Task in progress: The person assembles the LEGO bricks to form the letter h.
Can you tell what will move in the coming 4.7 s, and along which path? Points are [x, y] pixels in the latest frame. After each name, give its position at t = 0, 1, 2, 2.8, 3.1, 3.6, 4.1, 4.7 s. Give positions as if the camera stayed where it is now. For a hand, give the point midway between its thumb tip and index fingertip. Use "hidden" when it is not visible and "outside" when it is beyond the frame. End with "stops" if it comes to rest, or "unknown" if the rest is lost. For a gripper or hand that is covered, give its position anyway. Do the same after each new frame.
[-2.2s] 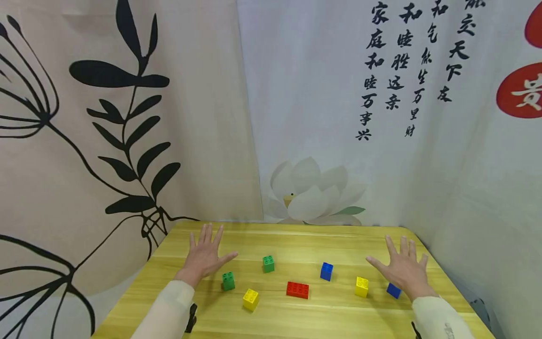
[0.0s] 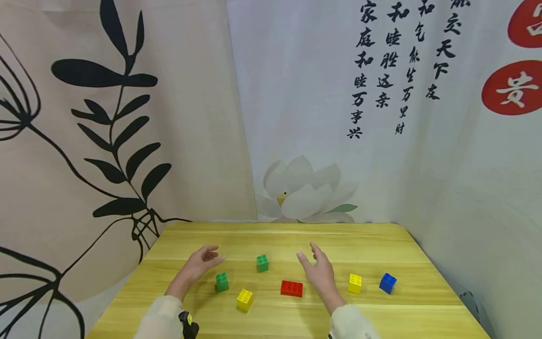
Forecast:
green square LEGO brick: [222, 282] [222, 282] [222, 281] [228, 279] [238, 274] [249, 281] [253, 286] [253, 288]
left hand: [216, 252] [214, 276] [216, 279] [222, 275] [232, 270] [244, 276] [248, 282] [249, 283]
right hand: [299, 247] [247, 287] [241, 298] [253, 297] stops

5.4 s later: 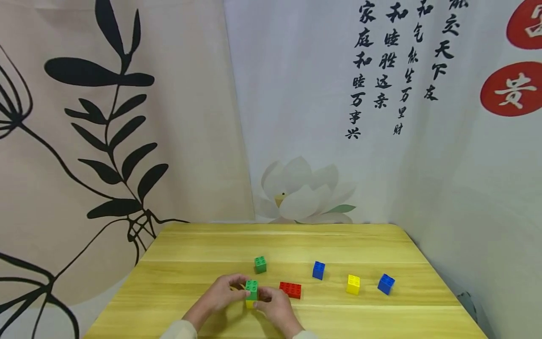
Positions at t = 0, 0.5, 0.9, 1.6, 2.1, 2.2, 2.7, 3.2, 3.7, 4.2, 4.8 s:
left hand: [248, 286] [245, 288] [241, 279] [254, 249] [277, 238] [282, 239] [310, 249] [333, 262] [344, 276] [347, 276] [345, 284]
right hand: [248, 296] [251, 297] [255, 295] [286, 267] [328, 248] [338, 246] [383, 249] [390, 263] [386, 277] stops

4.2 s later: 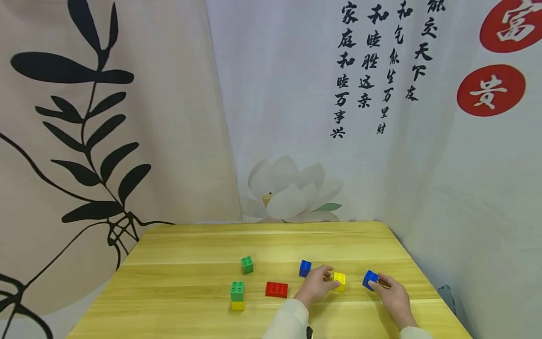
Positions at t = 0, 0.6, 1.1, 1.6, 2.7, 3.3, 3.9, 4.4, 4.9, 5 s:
yellow square LEGO brick: [340, 282] [338, 286] [329, 292] [322, 296] [322, 303] stops
blue square LEGO brick: [370, 281] [370, 280] [354, 274] [337, 277] [322, 288] stops
left hand: [332, 274] [330, 282] [322, 289] [316, 295] [315, 298] [315, 298] [314, 298] [311, 284] [294, 257] [287, 252]
right hand: [369, 277] [367, 275] [352, 270] [335, 273] [319, 285] [319, 285] [319, 288] [323, 275] [315, 252] [312, 249]

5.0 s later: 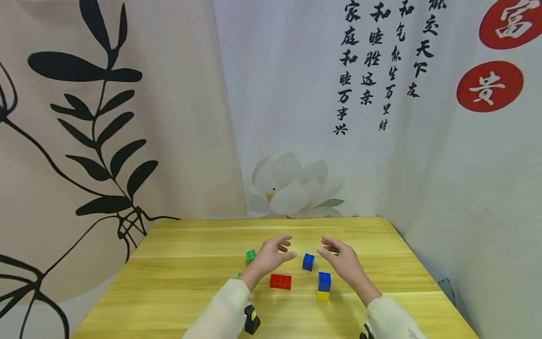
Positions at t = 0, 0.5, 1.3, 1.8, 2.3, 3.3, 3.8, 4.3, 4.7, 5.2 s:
green square LEGO brick: [240, 275] [240, 275] [240, 275] [240, 275] [242, 282] [245, 282] [258, 280] [276, 278] [288, 279] [300, 280]
yellow square LEGO brick: [243, 296] [243, 296] [243, 296] [243, 296] [243, 297] [246, 296] [259, 293] [276, 292] [288, 293] [299, 293]
red rectangular LEGO brick: [280, 282] [280, 282] [280, 282] [279, 281] [279, 282] [274, 274] [275, 253] [296, 248] [310, 252] [316, 262]
left hand: [290, 245] [262, 239] [240, 254] [234, 265] [237, 274] [241, 277] [254, 275] [270, 274] [283, 276] [294, 276]
right hand: [314, 242] [285, 247] [278, 273] [280, 280] [280, 284] [275, 276] [276, 256] [297, 248] [312, 252] [317, 261]

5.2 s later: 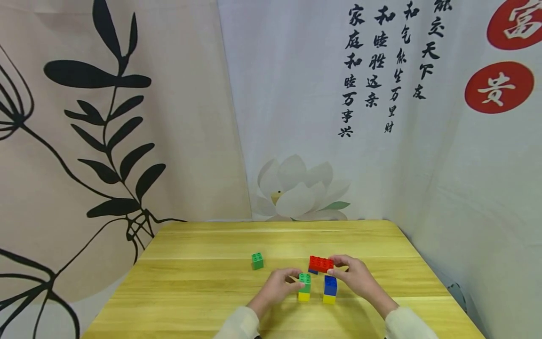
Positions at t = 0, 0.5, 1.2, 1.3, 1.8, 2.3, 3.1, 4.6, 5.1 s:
green square LEGO brick: [305, 282] [310, 283] [312, 286] [312, 286] [313, 288] [313, 288] [313, 289] [277, 286] [277, 285]
yellow square LEGO brick: [304, 297] [309, 297] [312, 297] [312, 297] [312, 297] [312, 297] [312, 297] [277, 295] [277, 294]
yellow square LEGO brick: [329, 299] [329, 299] [329, 299] [329, 299] [329, 299] [329, 299] [329, 299] [293, 295] [293, 294]
blue square LEGO brick: [330, 285] [330, 285] [330, 285] [330, 285] [330, 285] [330, 285] [331, 290] [294, 287] [294, 285]
red rectangular LEGO brick: [321, 265] [321, 270] [321, 274] [321, 274] [320, 275] [320, 276] [320, 277] [283, 274] [283, 274]
left hand: [299, 279] [305, 279] [308, 279] [308, 280] [308, 272] [309, 275] [309, 276] [271, 275] [270, 276]
right hand: [323, 264] [323, 270] [322, 273] [321, 274] [320, 274] [320, 276] [321, 275] [284, 275] [288, 274]

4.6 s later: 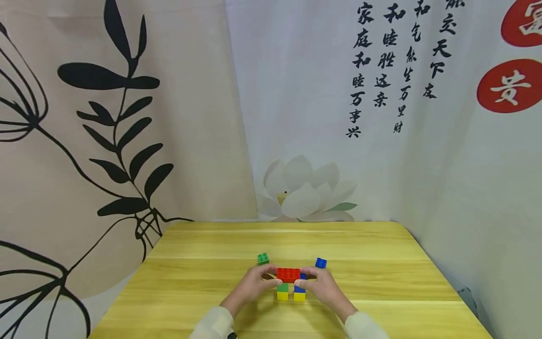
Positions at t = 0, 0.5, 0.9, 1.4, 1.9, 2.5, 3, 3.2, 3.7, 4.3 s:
left hand: [277, 276] [276, 277] [263, 275] [250, 263] [252, 255] [257, 255] [255, 259] [254, 256] [256, 248] [265, 248]

